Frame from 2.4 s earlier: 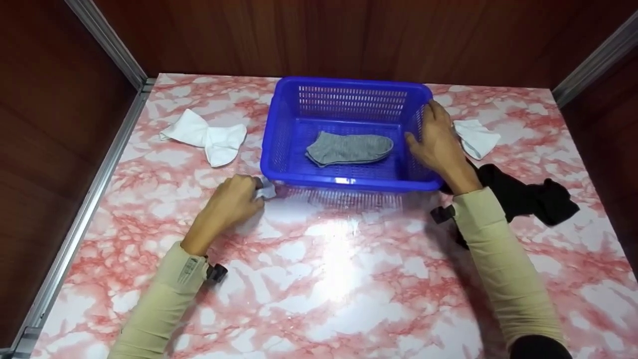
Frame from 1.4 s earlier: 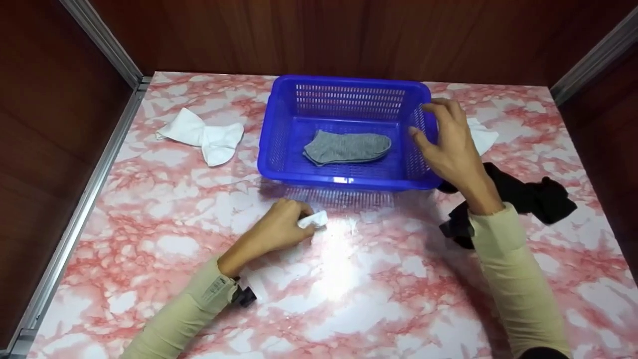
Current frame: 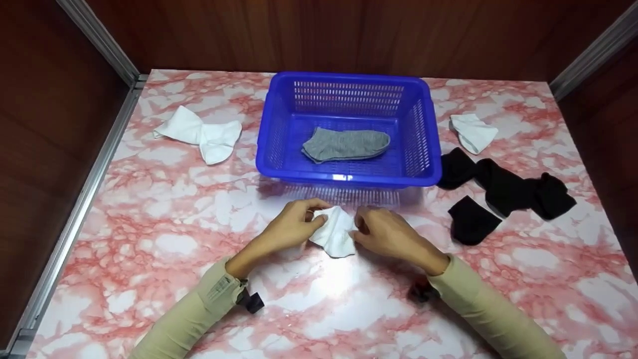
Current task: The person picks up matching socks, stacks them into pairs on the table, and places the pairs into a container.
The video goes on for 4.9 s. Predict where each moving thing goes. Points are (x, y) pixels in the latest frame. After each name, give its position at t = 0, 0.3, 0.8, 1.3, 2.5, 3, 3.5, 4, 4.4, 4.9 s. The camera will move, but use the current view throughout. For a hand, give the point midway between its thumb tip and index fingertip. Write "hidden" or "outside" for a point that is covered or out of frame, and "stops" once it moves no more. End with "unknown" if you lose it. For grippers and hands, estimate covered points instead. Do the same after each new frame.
white ankle sock: (335, 231) (338, 230) (346, 234) stops
left hand: (335, 209) (322, 209) (318, 212) (316, 219) (316, 218) (316, 210) (316, 193) (310, 164) (308, 143) (301, 114)
right hand: (361, 228) (378, 223) (384, 217) (384, 225) (386, 229) (385, 225) (392, 213) (427, 176) (445, 150) (465, 118)

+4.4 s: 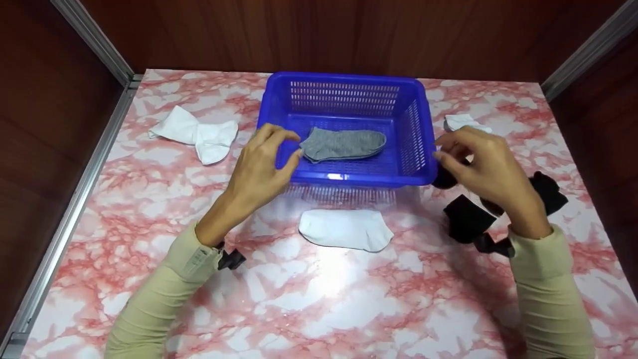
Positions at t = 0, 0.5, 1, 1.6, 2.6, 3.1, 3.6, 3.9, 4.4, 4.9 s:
white ankle sock: (465, 124) (465, 124) (465, 124) (461, 128) (461, 125) (459, 117) (457, 104) (458, 108) (433, 140) (385, 171)
left hand: (306, 142) (298, 114) (289, 97) (285, 100) (277, 102) stops
right hand: (441, 149) (460, 118) (462, 109) (469, 128) (468, 132) (467, 122) (467, 112) (468, 117) (447, 150) (403, 182)

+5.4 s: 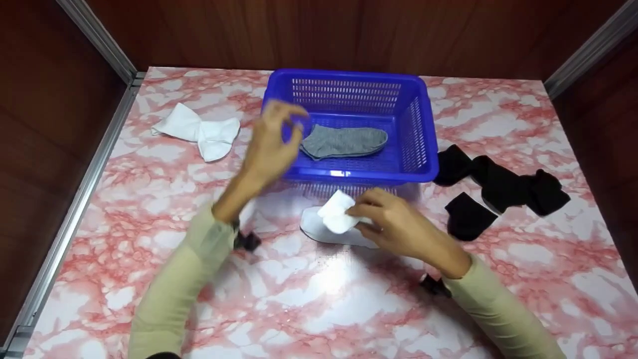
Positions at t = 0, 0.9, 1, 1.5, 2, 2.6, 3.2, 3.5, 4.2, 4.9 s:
white ankle sock: (339, 212) (334, 226) (334, 227) (346, 224) (350, 221) (361, 215) (351, 228) (353, 224) (351, 229) (348, 223)
left hand: (308, 121) (327, 224) (327, 225) (343, 215) (348, 230) (325, 215) (321, 225) (319, 220) (324, 230) (321, 210)
right hand: (358, 218) (341, 229) (341, 227) (355, 214) (356, 212) (395, 199) (394, 218) (398, 216) (388, 218) (385, 215)

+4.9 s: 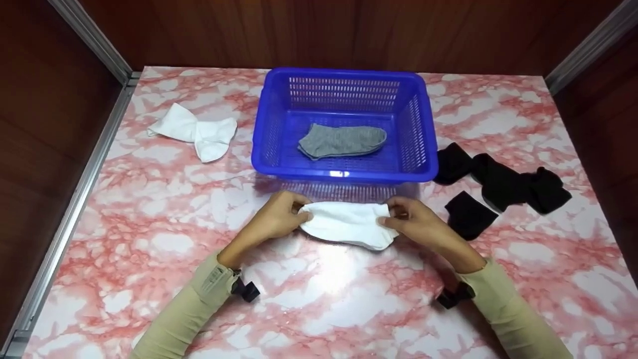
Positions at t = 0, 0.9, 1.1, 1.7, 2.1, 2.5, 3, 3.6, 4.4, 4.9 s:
white ankle sock: (347, 223) (352, 218) (354, 211) (356, 192) (357, 173) (356, 153) (356, 135) (350, 123) (347, 131) (344, 137)
left hand: (319, 211) (321, 204) (322, 198) (322, 181) (324, 163) (325, 144) (329, 123) (326, 112) (319, 119) (317, 129)
right hand: (384, 215) (391, 207) (393, 200) (393, 180) (394, 159) (390, 137) (385, 119) (377, 109) (376, 123) (377, 131)

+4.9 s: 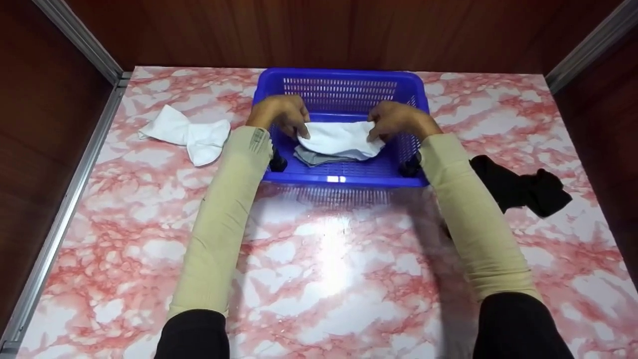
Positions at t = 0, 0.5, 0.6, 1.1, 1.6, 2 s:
left hand: (312, 131) (320, 132) (318, 135) (307, 130) (311, 128) (308, 113)
right hand: (374, 133) (382, 129) (381, 133) (371, 133) (374, 121) (382, 102)

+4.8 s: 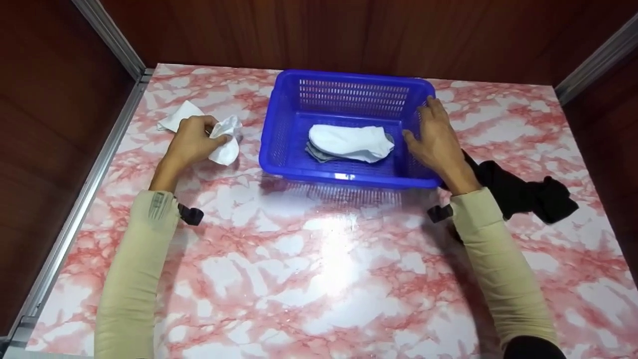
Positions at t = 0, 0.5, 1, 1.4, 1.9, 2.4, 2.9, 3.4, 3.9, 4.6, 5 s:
white ankle sock: (225, 141) (240, 149) (268, 179) (308, 214) (323, 240) (330, 238) (347, 238) (344, 236) (349, 225) stops
left hand: (231, 133) (246, 141) (276, 169) (317, 203) (334, 222) (330, 210) (313, 216) (327, 237) (323, 220) (316, 227) (318, 225)
right hand: (419, 117) (419, 117) (421, 111) (382, 175) (350, 242) (356, 244) (382, 224) (373, 251) (383, 228) (388, 235) (387, 240)

